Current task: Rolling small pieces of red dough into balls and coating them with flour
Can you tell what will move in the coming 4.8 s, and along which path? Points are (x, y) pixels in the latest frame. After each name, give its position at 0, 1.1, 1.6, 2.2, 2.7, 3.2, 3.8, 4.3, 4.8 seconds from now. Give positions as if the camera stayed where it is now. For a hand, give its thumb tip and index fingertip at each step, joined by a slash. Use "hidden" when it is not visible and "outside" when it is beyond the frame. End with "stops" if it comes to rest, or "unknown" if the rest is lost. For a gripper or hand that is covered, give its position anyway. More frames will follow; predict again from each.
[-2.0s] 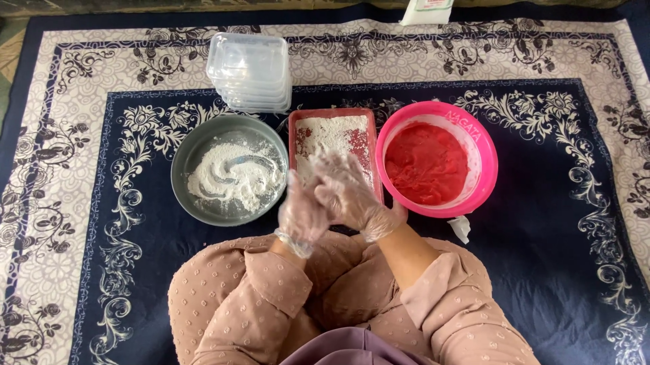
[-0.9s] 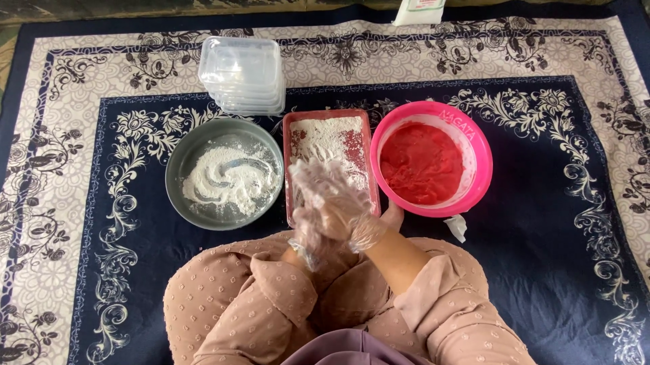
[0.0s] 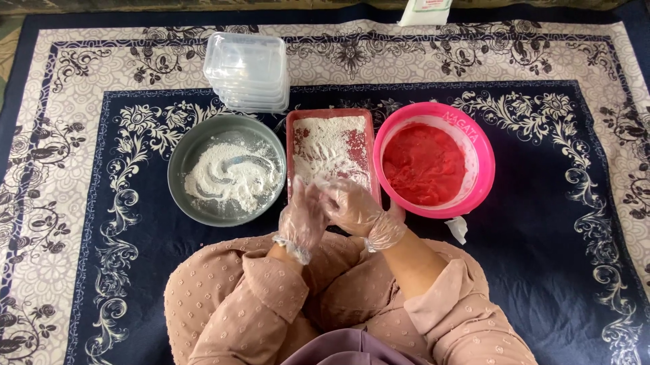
flour-coated pink dough ball: hidden (329, 194) (326, 198) (322, 193) (308, 212) (309, 212) hidden hidden hidden
left hand: (302, 174)/(332, 176) (310, 188)/(322, 186) (315, 190)/(321, 193) (324, 181)/(323, 193) (272, 175)/(273, 168) (286, 177)/(286, 172) (314, 213)/(311, 218) (313, 219)/(298, 220) (307, 201)/(305, 195)
right hand: (321, 203)/(314, 193) (324, 196)/(319, 186) (325, 201)/(327, 201) (315, 191)/(310, 190) (312, 215)/(314, 210) (307, 209)/(310, 203) (318, 217)/(316, 211) (318, 220)/(315, 216) (325, 211)/(316, 203)

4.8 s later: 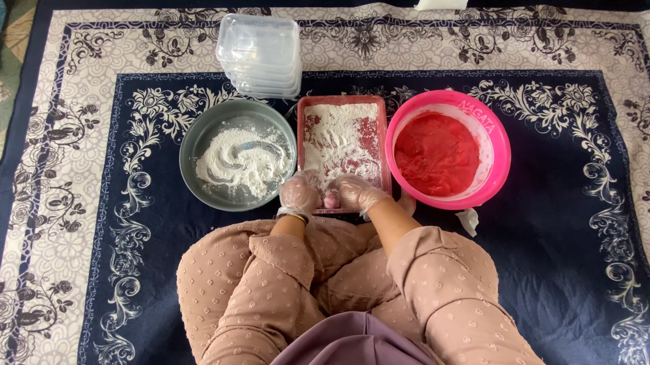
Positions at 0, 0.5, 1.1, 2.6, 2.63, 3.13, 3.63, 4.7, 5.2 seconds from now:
flour-coated pink dough ball: (331, 201) (330, 191) (328, 178) (332, 186) (332, 186) (321, 178) (325, 185) hidden hidden
left hand: (315, 189)/(314, 183) (311, 175)/(315, 163) (325, 172)/(327, 168) (341, 183)/(339, 181) (342, 182)/(340, 180) (330, 173)/(323, 173) (329, 180)/(322, 178) (285, 168)/(321, 165) (299, 163)/(323, 158)
right hand: (334, 200)/(324, 191) (326, 207)/(328, 204) (331, 171)/(330, 168) (345, 185)/(345, 185) (346, 184)/(345, 185) (390, 153)/(389, 149) (424, 160)/(420, 155) (303, 206)/(314, 187) (300, 208)/(295, 185)

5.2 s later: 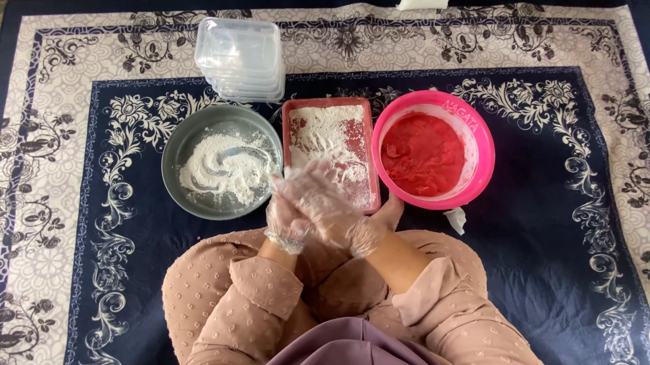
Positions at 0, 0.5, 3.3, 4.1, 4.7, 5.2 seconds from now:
left hand: (287, 171)/(311, 164) (275, 186)/(284, 153) (287, 176)/(333, 181) (290, 175)/(318, 174) (305, 185)/(315, 178) (284, 173)/(314, 171)
right hand: (289, 218)/(283, 195) (295, 223)/(290, 178) (322, 250)/(320, 205) (306, 202)/(300, 186) (316, 183)/(311, 168) (300, 195)/(289, 176)

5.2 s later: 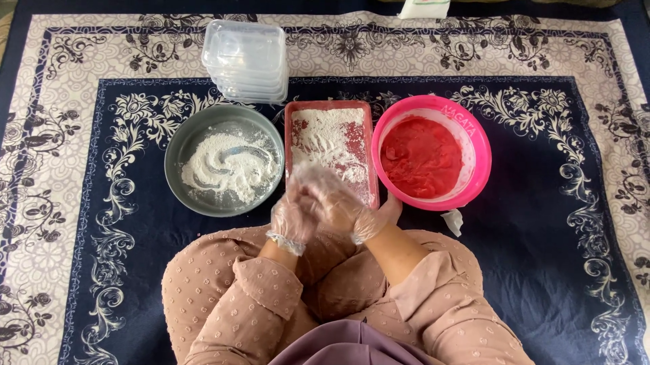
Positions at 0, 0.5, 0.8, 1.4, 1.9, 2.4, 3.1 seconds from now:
flour-coated pink dough ball: (317, 193) (318, 190) (319, 193) (319, 208) (318, 207) (317, 205) hidden
left hand: (287, 169)/(316, 169) (295, 179)/(309, 173) (277, 175)/(278, 166) (286, 173)/(283, 165) (305, 192)/(303, 191) (303, 203)/(300, 201) (292, 174)/(295, 168)
right hand: (301, 192)/(292, 173) (305, 201)/(305, 186) (310, 198)/(312, 195) (313, 210)/(309, 202) (327, 204)/(313, 200) (322, 197)/(309, 193) (312, 208)/(313, 202)

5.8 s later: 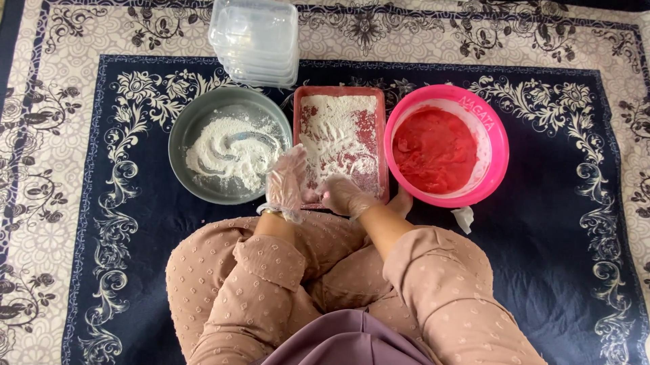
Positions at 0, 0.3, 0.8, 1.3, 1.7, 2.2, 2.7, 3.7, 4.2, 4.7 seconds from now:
small piece of red dough: hidden hidden hidden hidden hidden hidden hidden hidden (424, 161) (410, 165)
left hand: (308, 187)/(299, 147) (294, 154)/(302, 146) (305, 153)/(306, 146) (303, 153)/(304, 148) (312, 180)/(306, 152) (302, 155)/(302, 150) (304, 157)/(304, 152) (304, 157)/(305, 151) (317, 179)/(309, 154) (308, 159)/(307, 153)
right hand: (324, 201)/(323, 195) (319, 196)/(305, 195) (328, 200)/(324, 196) (321, 199)/(317, 193) (323, 201)/(324, 201) (327, 191)/(324, 190) (414, 176)/(406, 147) (412, 172)/(414, 176) (422, 160)/(418, 159) (418, 172)/(418, 166)

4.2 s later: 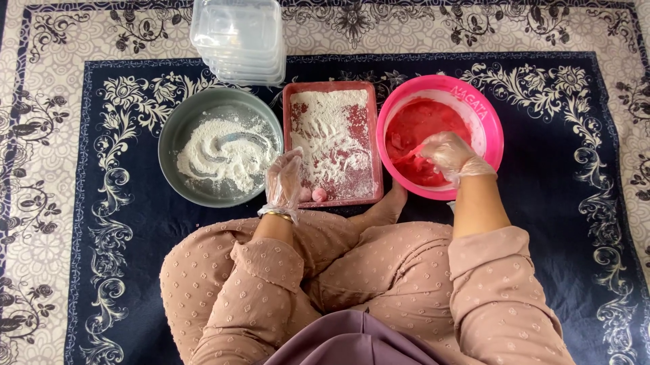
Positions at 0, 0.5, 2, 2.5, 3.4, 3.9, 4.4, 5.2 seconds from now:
small piece of red dough: (416, 153) (404, 158) (313, 175) (311, 172) (302, 167) (310, 173) (313, 171) (325, 177)
left hand: (310, 177)/(302, 151) (300, 156)/(299, 150) (324, 181)/(317, 168) (319, 173)/(315, 168) (286, 153)/(296, 156) (307, 166)/(305, 161) (305, 164)/(306, 160) (319, 171)/(318, 166)
right hand: (415, 153)/(411, 151) (412, 165)/(412, 159) (332, 191)/(318, 163) (329, 183)/(316, 164) (394, 141)/(395, 135) (397, 141)/(398, 145) (391, 147)/(389, 150) (332, 184)/(328, 180)

